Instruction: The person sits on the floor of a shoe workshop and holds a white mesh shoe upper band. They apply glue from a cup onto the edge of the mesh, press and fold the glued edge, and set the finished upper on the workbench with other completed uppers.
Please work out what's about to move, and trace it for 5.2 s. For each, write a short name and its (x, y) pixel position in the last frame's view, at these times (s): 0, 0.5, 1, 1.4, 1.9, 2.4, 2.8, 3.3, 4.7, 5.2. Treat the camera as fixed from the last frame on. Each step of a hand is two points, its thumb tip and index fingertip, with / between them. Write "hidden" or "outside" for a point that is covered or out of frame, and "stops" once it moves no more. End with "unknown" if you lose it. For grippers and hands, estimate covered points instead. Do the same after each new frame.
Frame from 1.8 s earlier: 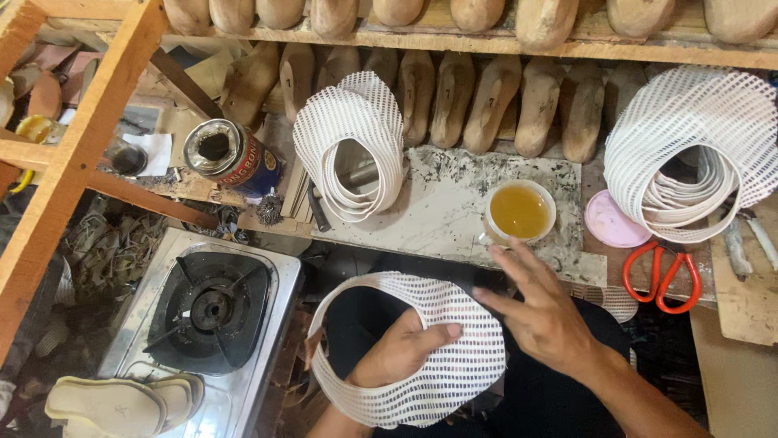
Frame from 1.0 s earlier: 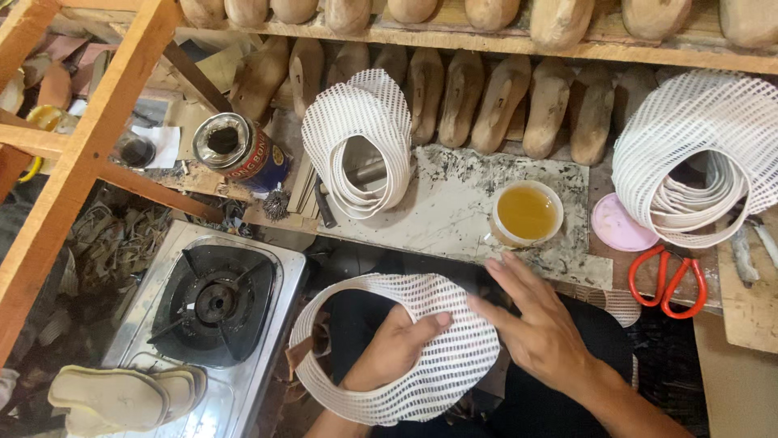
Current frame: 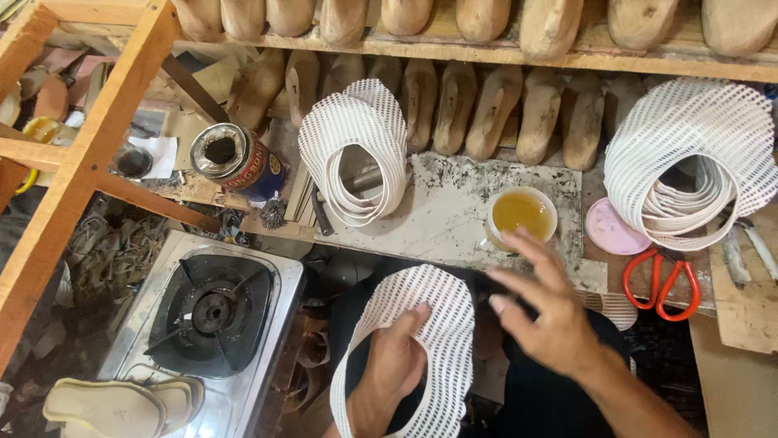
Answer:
white mesh shoe upper: (435, 341) (443, 354) (410, 343) (421, 341) (445, 343) (447, 346) (443, 349) (436, 349) (439, 335) (439, 351)
left hand: (421, 310)/(431, 287) (437, 331)/(452, 301) (392, 290)/(415, 306) (400, 302)/(418, 294) (433, 324)/(457, 316) (436, 335)/(459, 319) (440, 317)/(443, 313) (431, 308)/(431, 319) (449, 337)/(458, 318) (447, 326)/(447, 312)
right hand: (497, 307)/(493, 280) (490, 301)/(458, 292) (509, 258)/(502, 236) (515, 251)/(529, 222) (479, 301)/(456, 277) (497, 305)/(469, 284) (478, 318)/(478, 263) (516, 252)/(529, 250) (477, 324)/(456, 301) (493, 324)/(465, 309)

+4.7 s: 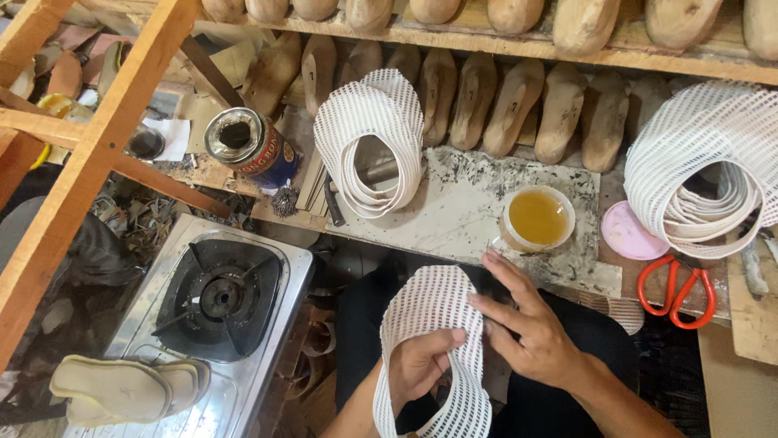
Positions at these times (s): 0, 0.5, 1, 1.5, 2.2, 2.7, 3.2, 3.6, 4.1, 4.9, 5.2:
white mesh shoe upper: (447, 331) (448, 347) (447, 345) (435, 343) (460, 338) (467, 274) (440, 338) (419, 339) (439, 339) (432, 329) (395, 340)
left hand: (458, 334)/(468, 315) (456, 323)/(457, 309) (460, 321)/(460, 305) (449, 307)/(451, 313) (472, 304)/(481, 289) (486, 279)/(490, 269) (449, 315)/(452, 316) (438, 311)/(445, 324) (457, 307)/(464, 319) (447, 288)/(456, 296) (452, 320)/(448, 323)
right hand: (487, 322)/(468, 298) (503, 323)/(476, 307) (502, 303)/(496, 266) (528, 269)/(532, 257) (520, 318)/(501, 304) (499, 281)/(486, 264) (546, 258)/(558, 235) (524, 255)/(540, 222) (532, 276)/(539, 268) (487, 339)/(482, 306) (499, 304)/(501, 265)

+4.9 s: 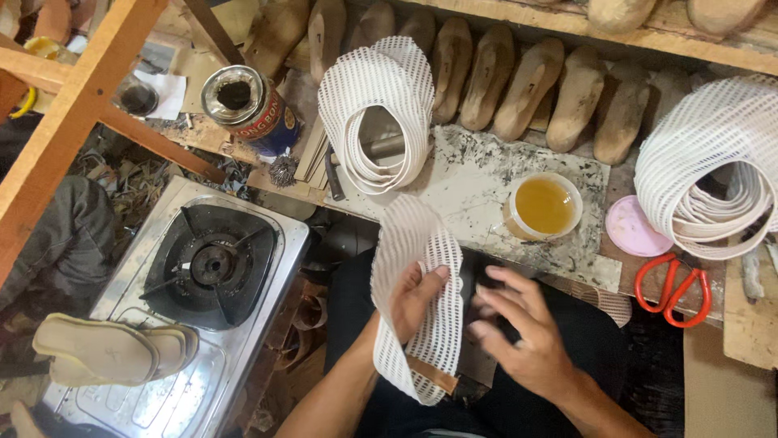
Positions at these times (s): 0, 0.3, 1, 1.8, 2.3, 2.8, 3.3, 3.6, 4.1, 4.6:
white mesh shoe upper: (425, 310) (388, 320) (440, 335) (398, 345) (409, 336) (444, 336) (491, 354) (370, 333) (387, 275) (650, 403)
left hand: (444, 271)/(452, 279) (447, 304)/(442, 306) (441, 290)/(454, 292) (441, 299)/(455, 298) (439, 288)/(453, 273) (444, 290)/(461, 288) (447, 298)/(463, 294) (440, 293)/(457, 291) (459, 329)/(473, 316) (397, 270)/(386, 259)
right hand: (481, 324)/(479, 292) (496, 291)/(501, 252) (500, 306)/(491, 283) (517, 272)/(529, 242) (488, 317)/(472, 293) (497, 336)/(471, 321) (494, 332)/(503, 288) (475, 365)/(496, 315) (486, 379)/(522, 336) outside

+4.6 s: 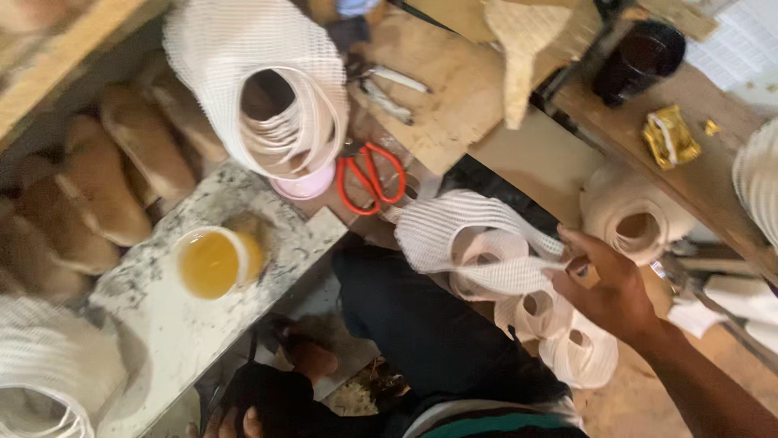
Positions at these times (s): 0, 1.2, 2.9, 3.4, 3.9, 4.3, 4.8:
white mesh shoe upper: (468, 241) (533, 272) hidden hidden hidden hidden hidden
white mesh shoe upper: (49, 365) (49, 365) (49, 365) (49, 365) (49, 365) (28, 372) outside
left hand: (250, 390)/(233, 395) (263, 383)/(255, 384) (277, 387)/(263, 390) (244, 350)/(217, 342) (171, 371)/(106, 370) (114, 413)/(107, 405) outside
right hand: (547, 277)/(563, 226) (549, 260)/(564, 235) unknown

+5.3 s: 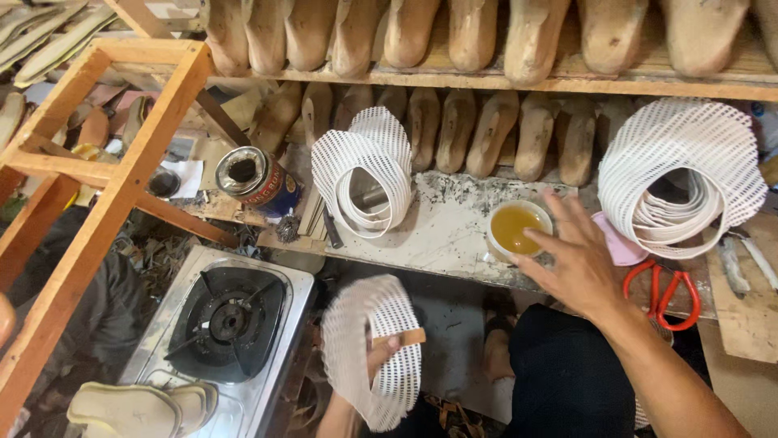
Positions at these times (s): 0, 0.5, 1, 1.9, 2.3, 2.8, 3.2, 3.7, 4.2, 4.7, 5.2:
white mesh shoe upper: (371, 350) (391, 375) (421, 392) (337, 360) (401, 389) (433, 381) (436, 378) (412, 338) (414, 350) (422, 362) (427, 367)
left hand: (395, 340)/(391, 322) (441, 325)/(446, 315) (452, 331)/(459, 324) (425, 321)/(438, 313) (418, 323)/(428, 326) (443, 324)/(456, 321) (441, 320)/(454, 310) (395, 301)/(400, 287) (400, 302)/(409, 284) (425, 309)/(433, 298) (427, 318)/(437, 306)
right hand: (517, 268)/(527, 241) (492, 367)/(481, 330) (509, 359)/(480, 347) (513, 258)/(523, 221) (516, 275)/(524, 263) (495, 356)/(464, 330) (493, 363)/(465, 340) (511, 262)/(519, 230) (514, 275)/(525, 268) (475, 352)/(453, 321) (487, 355)/(452, 336)

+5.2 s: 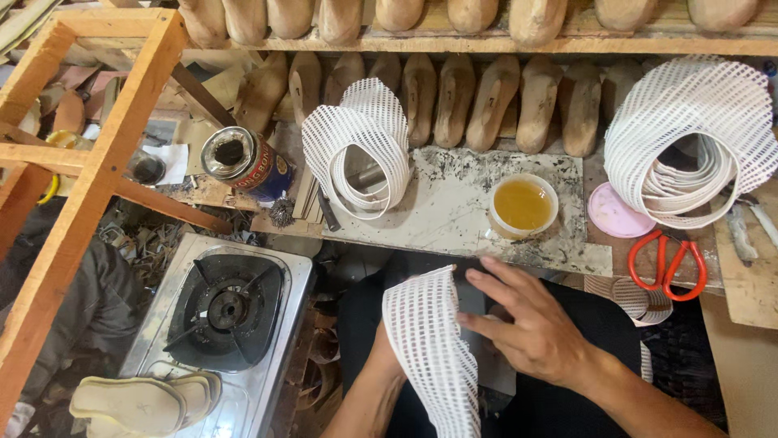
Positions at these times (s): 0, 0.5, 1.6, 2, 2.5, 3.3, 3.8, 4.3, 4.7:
white mesh shoe upper: (432, 347) (433, 343) (433, 367) (419, 376) (421, 373) (406, 368) (413, 366) (421, 376) (415, 371)
left hand: (429, 298)/(440, 286) (416, 284)/(424, 271) (446, 306)/(463, 299) (438, 303)/(451, 300) (422, 290)/(436, 289) (428, 315)/(441, 315) (444, 314)/(460, 317) (457, 330)/(474, 328) (445, 315)/(462, 316)
right hand: (492, 334)/(457, 317) (473, 343)/(468, 295) (491, 309)/(456, 290) (501, 332)/(466, 317) (474, 347)/(469, 301) (519, 239)/(531, 204) (499, 346)/(484, 308) (492, 335)/(465, 313) (503, 343)/(477, 328)

